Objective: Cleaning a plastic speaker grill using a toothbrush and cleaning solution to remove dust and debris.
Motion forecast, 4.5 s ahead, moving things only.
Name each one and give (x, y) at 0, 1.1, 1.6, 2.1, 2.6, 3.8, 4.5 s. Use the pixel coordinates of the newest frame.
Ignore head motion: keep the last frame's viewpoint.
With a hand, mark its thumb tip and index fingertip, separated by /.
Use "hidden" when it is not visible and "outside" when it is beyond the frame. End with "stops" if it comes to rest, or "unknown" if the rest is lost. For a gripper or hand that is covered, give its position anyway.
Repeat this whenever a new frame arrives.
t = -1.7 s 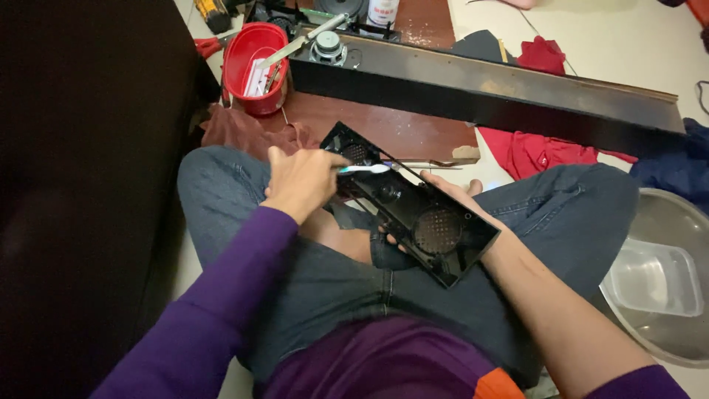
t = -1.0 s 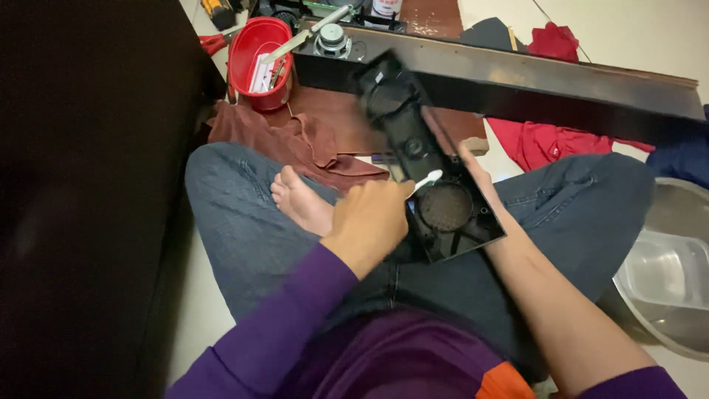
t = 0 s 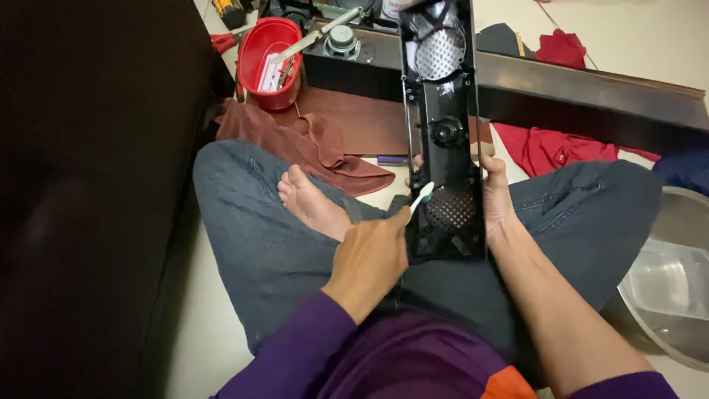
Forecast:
black plastic speaker grill: (444, 127) (472, 143) (468, 142) (464, 141) (468, 123) (488, 127) (468, 150)
white and teal toothbrush: (412, 208) (438, 217) (443, 223) (425, 216) (428, 223) (394, 220) (387, 176)
left hand: (393, 230)/(408, 218) (419, 228)/(424, 236) (414, 229)/(431, 222) (402, 222)/(419, 216) (410, 232)/(422, 226) (389, 234)/(390, 241) (361, 188)/(378, 174)
right hand: (481, 157)/(428, 149) (492, 134)/(452, 133) (491, 140)/(456, 136) (487, 142)/(447, 136) (505, 144)/(444, 129) (498, 123)/(462, 134) (484, 123)/(446, 139)

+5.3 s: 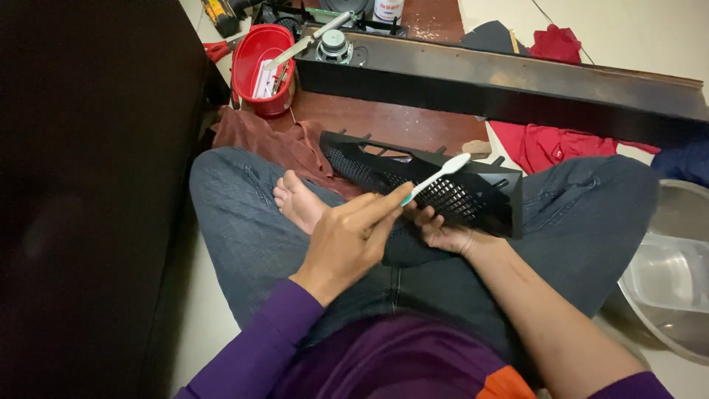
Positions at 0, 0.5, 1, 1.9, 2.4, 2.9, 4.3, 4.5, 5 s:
black plastic speaker grill: (421, 186) (424, 188) (430, 189) (436, 183) (443, 176) (441, 174) (450, 159) (453, 162) (457, 175)
white and teal toothbrush: (419, 188) (376, 176) (397, 187) (367, 173) (380, 175) (357, 171) (359, 174) (374, 179) (360, 172)
left hand: (392, 212)/(406, 189) (365, 194)/(371, 173) (375, 209)/(388, 186) (348, 189)/(361, 174) (366, 184)/(379, 173) (357, 180)/(365, 174) (357, 183)/(359, 166) (369, 196)/(374, 174) (363, 182)/(369, 171)
right hand: (430, 198)/(411, 191) (430, 194)/(399, 192) (437, 186)/(399, 179) (435, 195)/(410, 187) (434, 200)/(440, 196) (432, 199)/(439, 194) (457, 172)/(449, 176) (457, 153)/(445, 168) (451, 179)/(448, 182)

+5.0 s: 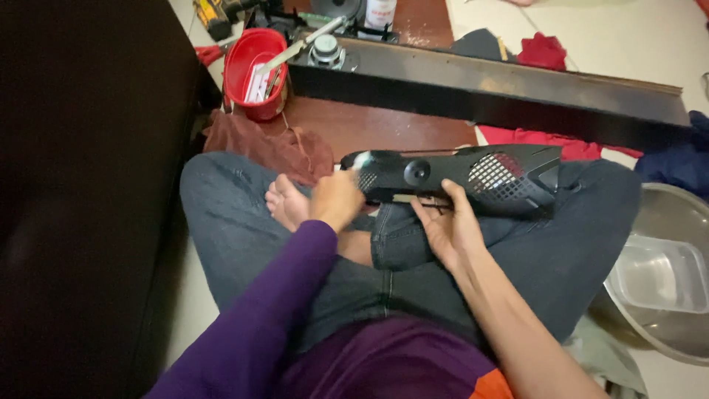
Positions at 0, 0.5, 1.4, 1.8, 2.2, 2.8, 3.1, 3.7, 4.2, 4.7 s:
white and teal toothbrush: (351, 176) (338, 166) (366, 173) (358, 179) (354, 180) (354, 180) (361, 186) (371, 194) (364, 191) (369, 201)
left hand: (354, 186)/(360, 175) (339, 168)/(346, 164) (356, 182)/(365, 178) (354, 194)/(357, 185) (351, 197)/(357, 182) (356, 198)/(359, 184) (362, 205)/(361, 189) (368, 216)/(371, 192) (369, 217)/(369, 190) (372, 226)/(376, 200)

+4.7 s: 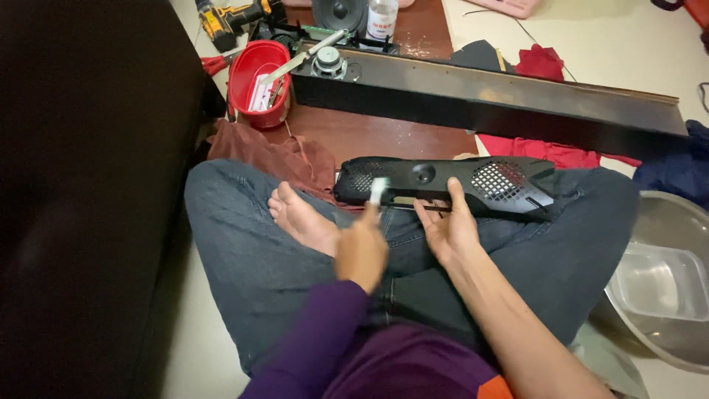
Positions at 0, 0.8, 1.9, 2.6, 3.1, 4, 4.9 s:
black plastic speaker grill: (445, 183) (448, 181) (449, 183) (440, 176) (442, 174) (483, 140) (476, 147)
white and teal toothbrush: (373, 206) (402, 195) (357, 188) (344, 144) (326, 138) (323, 97) (323, 97)
blue-handled screwdriver: hidden hidden hidden hidden hidden (412, 164) (345, 166)
left hand: (376, 230)/(381, 205) (388, 223)/(390, 197) (359, 204)/(363, 188) (359, 148)/(357, 153) (344, 150)/(344, 154) (365, 168)/(365, 165) (340, 173)/(335, 174)
right hand: (455, 178)/(444, 189) (455, 179)/(448, 195) (453, 180)/(442, 189) (442, 174)/(432, 181) (448, 174)/(436, 183) (502, 139)/(482, 154) (487, 143)/(471, 157)

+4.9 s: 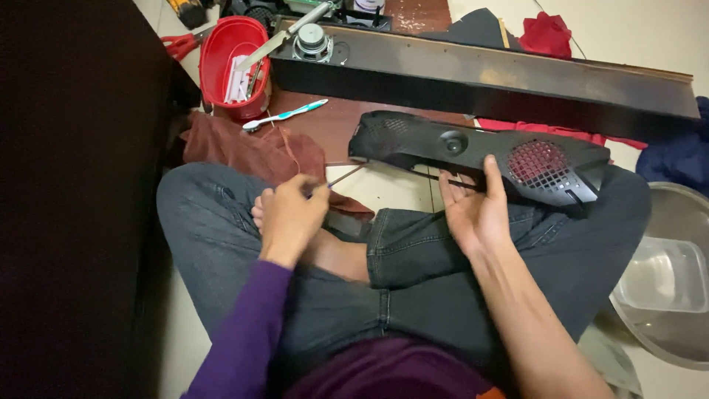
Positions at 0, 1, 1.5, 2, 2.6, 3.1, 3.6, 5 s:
black plastic speaker grill: (479, 155) (539, 118) (513, 134) (469, 147) (478, 149) (487, 140) (487, 145) (461, 160)
blue-handled screwdriver: (330, 183) (370, 153) (401, 183) (401, 183) (401, 183) (401, 183) (354, 186) (368, 239)
brown cloth: (253, 153) (253, 153) (233, 149) stops
left hand: (326, 188)/(321, 186) (334, 167)/(335, 163) (246, 145)/(233, 148) (310, 164)/(288, 156) (301, 158)/(284, 151) (407, 199)/(402, 185) (358, 177)/(348, 175) (368, 241)/(376, 223)
right hand: (493, 154)/(473, 164) (563, 120)/(534, 132) (534, 137)/(513, 146) (489, 144)/(470, 157) (498, 146)/(478, 157) (519, 142)/(495, 152) (513, 143)/(490, 154) (459, 161)/(464, 169)

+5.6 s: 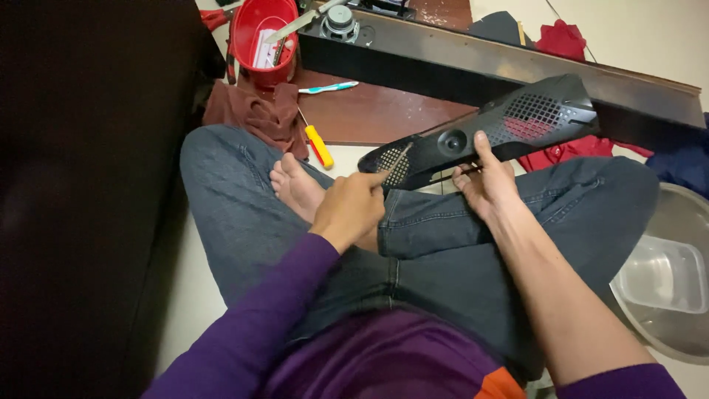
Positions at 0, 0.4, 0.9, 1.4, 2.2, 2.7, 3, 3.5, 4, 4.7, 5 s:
blue-handled screwdriver: (383, 178) (392, 180) (393, 181) (396, 182) (395, 179) (399, 181) (403, 181) (386, 163) (394, 178) (403, 177) (405, 179)
left hand: (376, 187)/(388, 176) (379, 200)/(393, 179) (378, 202)/(391, 179) (387, 199)/(394, 185) (386, 197)/(393, 180) (391, 195)/(394, 179) (407, 195)/(406, 194) (378, 175)/(390, 163) (380, 197)/(392, 176) (401, 195)/(400, 183) (405, 194)/(399, 196)

